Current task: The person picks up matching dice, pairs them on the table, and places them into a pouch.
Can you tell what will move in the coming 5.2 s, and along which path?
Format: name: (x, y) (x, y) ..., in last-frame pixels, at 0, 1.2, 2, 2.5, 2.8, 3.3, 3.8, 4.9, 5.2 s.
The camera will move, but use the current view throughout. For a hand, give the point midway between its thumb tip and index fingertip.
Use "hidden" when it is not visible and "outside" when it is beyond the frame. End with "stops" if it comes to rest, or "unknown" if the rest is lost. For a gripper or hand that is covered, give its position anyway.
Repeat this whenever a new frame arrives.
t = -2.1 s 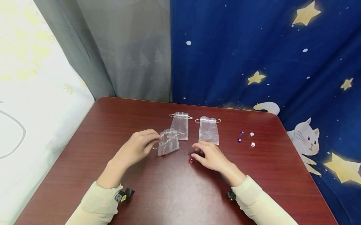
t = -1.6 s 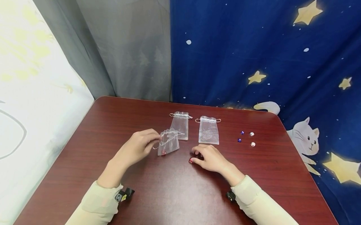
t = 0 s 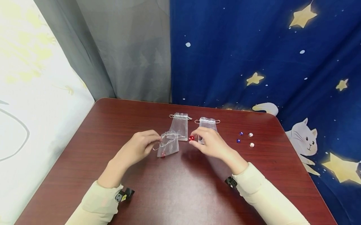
sheer white drawstring pouch: (169, 144) (175, 147) (174, 148) (174, 149) (176, 148) (176, 145) (174, 143) (148, 132) (145, 129)
red die: (191, 138) (180, 135) (174, 157) (175, 158) (176, 156) (177, 152) (175, 151) (150, 140) (146, 137)
left hand: (155, 141) (165, 142) (164, 142) (164, 142) (164, 140) (159, 136) (148, 134) (120, 118) (119, 115)
right hand: (187, 140) (175, 138) (177, 140) (182, 141) (186, 141) (194, 141) (199, 140) (170, 130) (166, 129)

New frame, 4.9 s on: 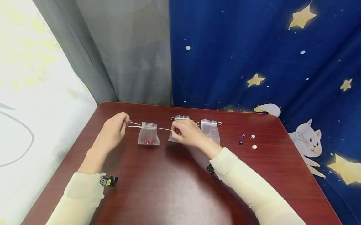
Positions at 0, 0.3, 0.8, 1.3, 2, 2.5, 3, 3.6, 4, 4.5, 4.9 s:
sheer white drawstring pouch: (149, 134) (146, 132) (151, 126) stops
red die: (151, 143) (148, 140) (152, 135) stops
left hand: (122, 121) (120, 119) (128, 111) (143, 124) (165, 140) (169, 144) (171, 147) stops
right hand: (171, 133) (167, 131) (163, 121) (172, 128) (191, 132) (205, 133) (219, 133) (236, 135) (239, 138) (237, 142) (236, 143)

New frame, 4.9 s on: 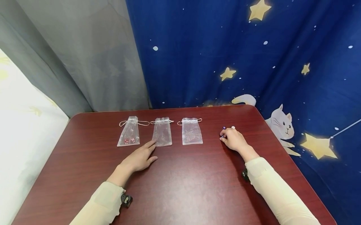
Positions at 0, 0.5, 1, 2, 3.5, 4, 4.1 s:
blue die: (222, 136) (221, 135) (213, 134) (194, 140) (171, 161) stops
right hand: (218, 138) (216, 137) (209, 136) (189, 142) (166, 163) stops

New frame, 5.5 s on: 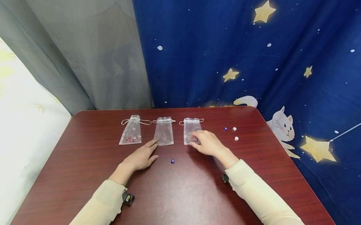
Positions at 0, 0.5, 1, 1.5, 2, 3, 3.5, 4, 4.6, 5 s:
blue die: (225, 129) (225, 129) (225, 129) hidden hidden (225, 128) (225, 128) (225, 130) (221, 129) (216, 130)
right hand: (187, 142) (196, 140) (204, 139) (210, 138) (216, 135) (222, 129) (221, 129) (221, 130) (216, 130) (211, 131)

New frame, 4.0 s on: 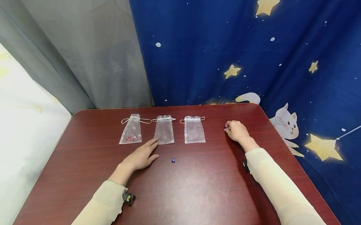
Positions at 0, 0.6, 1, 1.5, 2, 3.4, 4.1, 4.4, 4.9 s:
blue die: (227, 128) (222, 127) (217, 129) (212, 133) (205, 138) (187, 153) (185, 155) stops
right hand: (223, 128) (217, 128) (212, 130) (206, 135) (199, 140) (182, 155) (181, 158) stops

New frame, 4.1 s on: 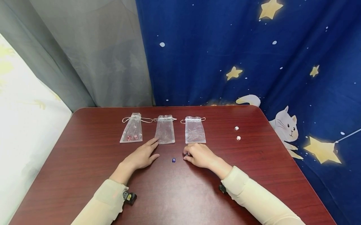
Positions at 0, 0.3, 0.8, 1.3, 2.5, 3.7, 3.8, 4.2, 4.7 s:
sheer white drawstring pouch: (165, 129) (165, 129) (165, 129) (165, 129) (167, 130) (166, 128) (167, 129) (172, 131) (172, 135)
right hand: (181, 158) (182, 158) (181, 157) (180, 151) (180, 135) (181, 133) (181, 133) (180, 133) (178, 134)

